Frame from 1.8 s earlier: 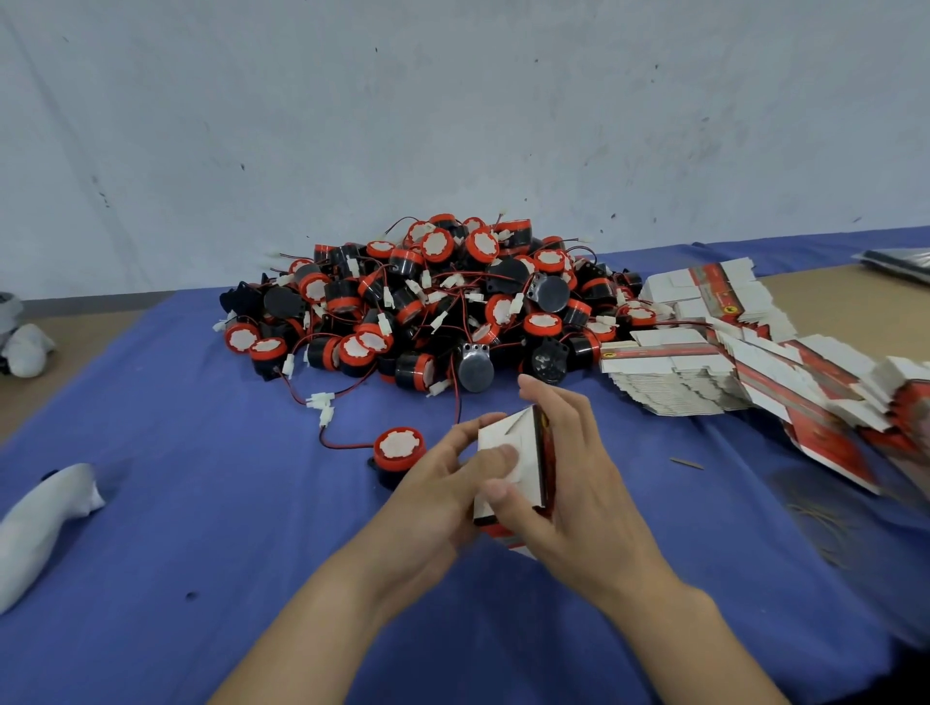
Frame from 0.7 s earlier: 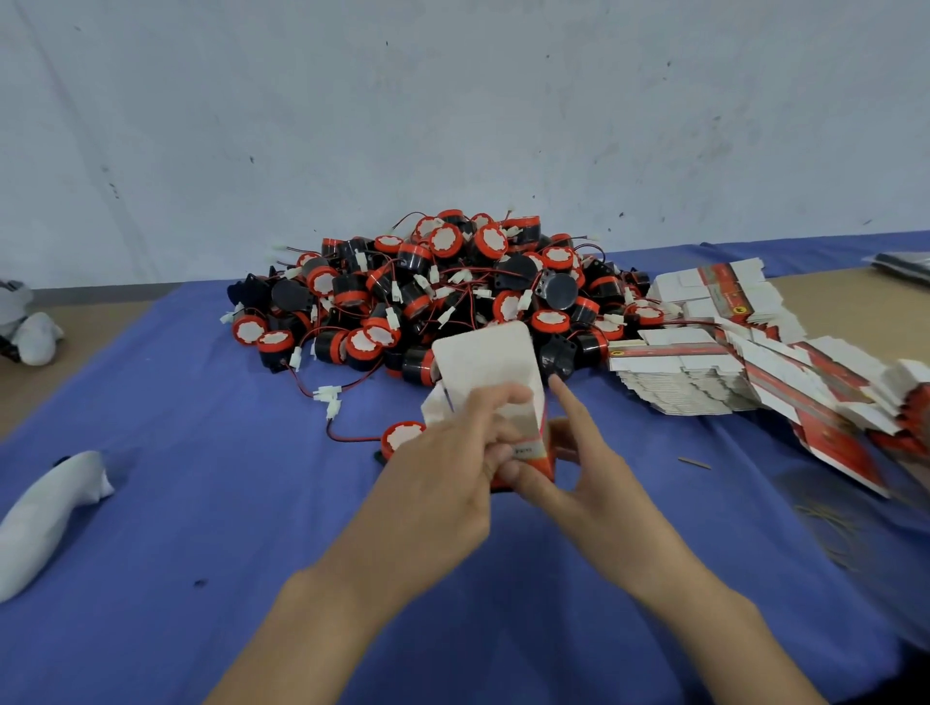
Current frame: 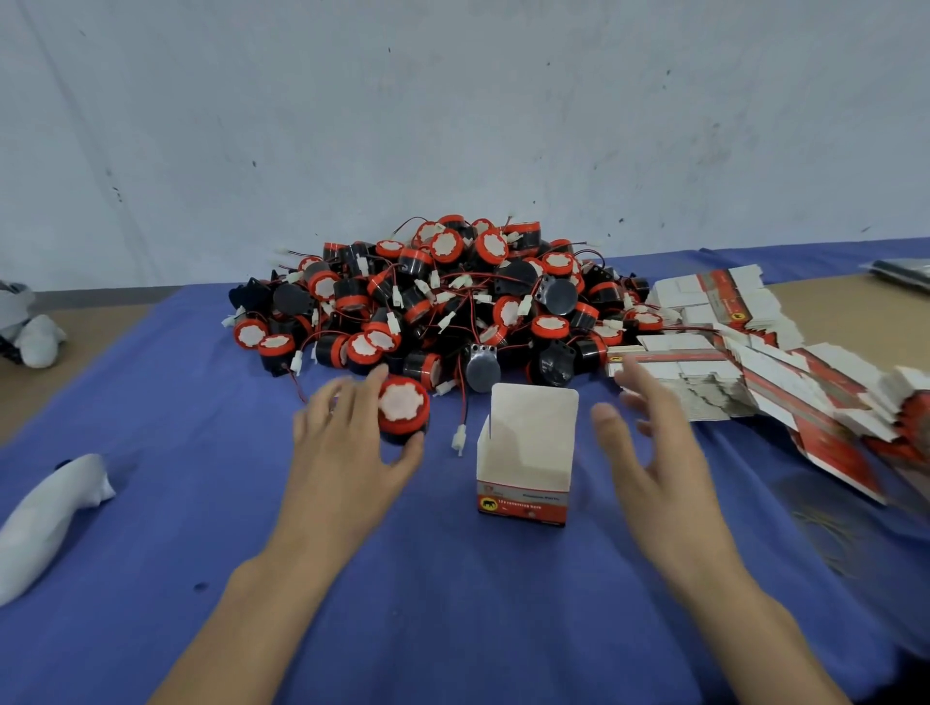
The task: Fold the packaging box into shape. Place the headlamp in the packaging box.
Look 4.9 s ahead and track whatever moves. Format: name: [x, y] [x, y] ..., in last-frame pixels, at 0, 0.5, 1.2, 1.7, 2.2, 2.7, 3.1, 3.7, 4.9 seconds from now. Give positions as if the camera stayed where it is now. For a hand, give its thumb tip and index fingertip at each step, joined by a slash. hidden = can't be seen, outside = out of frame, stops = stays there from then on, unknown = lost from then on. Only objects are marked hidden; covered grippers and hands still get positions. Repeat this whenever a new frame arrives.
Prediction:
red and white packaging box: [525, 465] [525, 465] [525, 465] [525, 465] [525, 465] [525, 465] [533, 467] [503, 463] [505, 470]
red and black round headlamp: [403, 408] [533, 476] [521, 452] [539, 398] [544, 399] [530, 392] [524, 439] [499, 463] [502, 468]
left hand: [416, 431]/[383, 373] [518, 500]/[509, 413] [493, 411]/[504, 408] [502, 410]/[510, 370] [531, 420]/[520, 378] [501, 399]/[505, 387] [511, 427]/[503, 412] [458, 471]/[462, 482] [450, 487]/[469, 468]
right hand: [604, 406]/[622, 357] [519, 500]/[530, 378] [503, 477]/[528, 418] [560, 403]/[569, 371] [569, 400]/[572, 348] [589, 400]/[606, 328] [525, 512]/[571, 404] [498, 461]/[501, 430] [519, 459]/[514, 442]

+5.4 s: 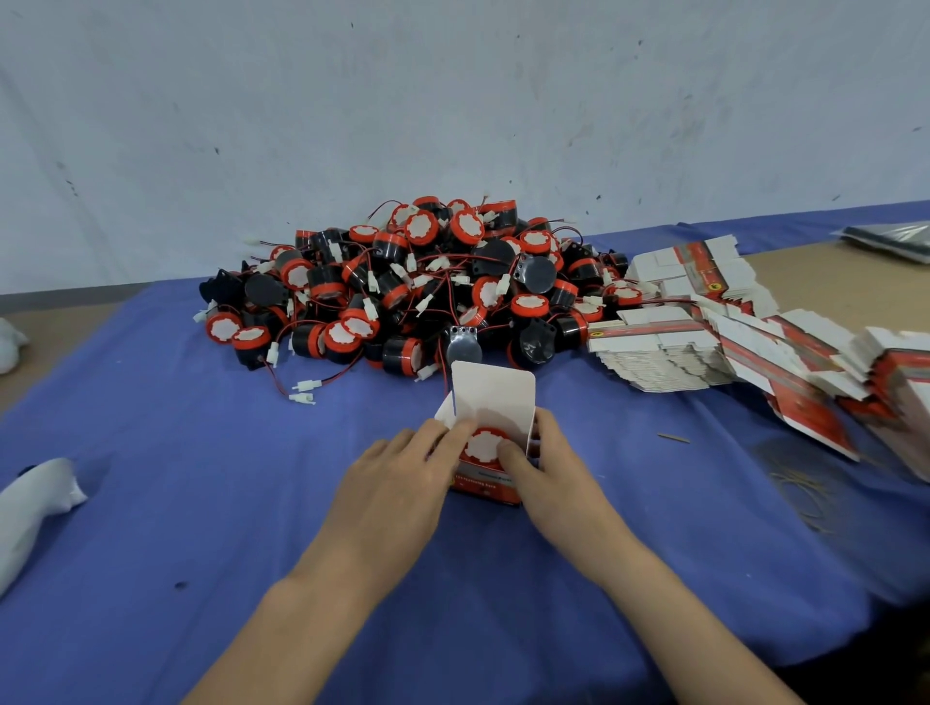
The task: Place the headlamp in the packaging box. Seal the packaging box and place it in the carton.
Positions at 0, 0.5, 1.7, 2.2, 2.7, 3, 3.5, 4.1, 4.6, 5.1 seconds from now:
red and white packaging box: [488, 449] [479, 456] [478, 453] [482, 448] [477, 450] [479, 446] [472, 461] [471, 486] stops
red and black round headlamp: [485, 448] [475, 459] [477, 451] [481, 447] [482, 453] [484, 450] [475, 464] hidden hidden hidden
left hand: [422, 490]/[462, 426] [415, 409]/[420, 429] [424, 458]/[460, 440] [419, 503]/[480, 423] [461, 443]/[463, 434] [473, 439]/[458, 447] [412, 423]/[434, 410] [417, 447]/[462, 448] [465, 504]/[472, 472] [455, 479]/[468, 469]
right hand: [502, 439]/[496, 421] [488, 449]/[483, 419] [482, 451]/[488, 441] [504, 438]/[495, 441] [509, 431]/[485, 438] [500, 416]/[483, 445] [519, 415]/[484, 401] [509, 452]/[479, 450] [498, 494]/[467, 463] [499, 473]/[484, 453]

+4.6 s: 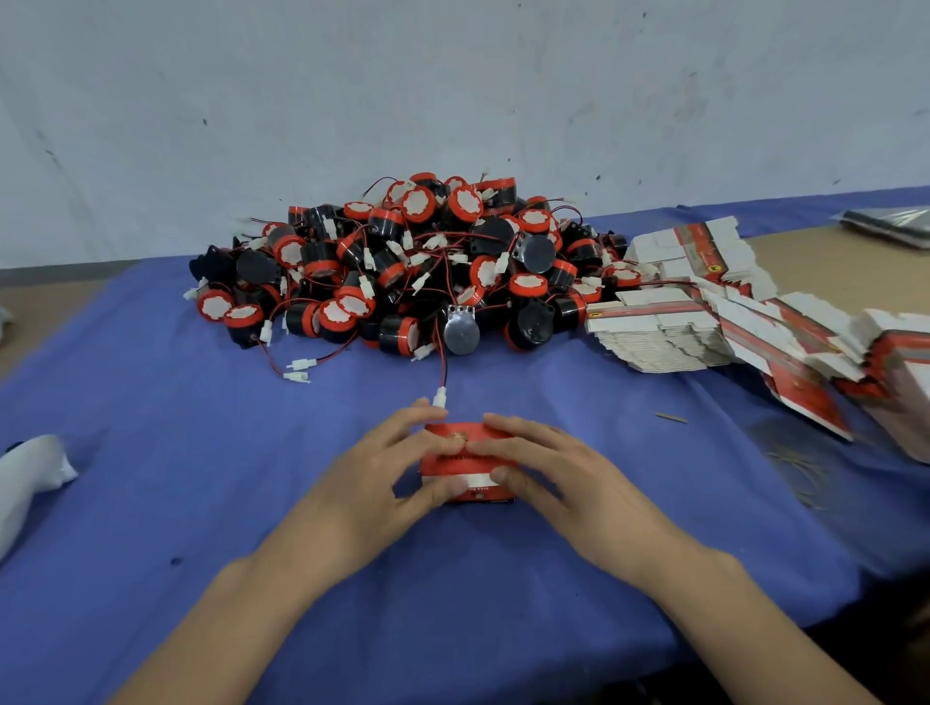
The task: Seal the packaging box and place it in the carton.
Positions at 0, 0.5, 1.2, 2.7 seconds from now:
red and white packaging box: [468, 462] [468, 468] [473, 468] [839, 307]
left hand: [463, 481]/[470, 449] [453, 456]/[466, 447] [454, 492]/[466, 470] [743, 232]/[791, 262]
right hand: [496, 471]/[465, 440] [498, 450]/[483, 430] [494, 486]/[485, 463] outside/[929, 329]

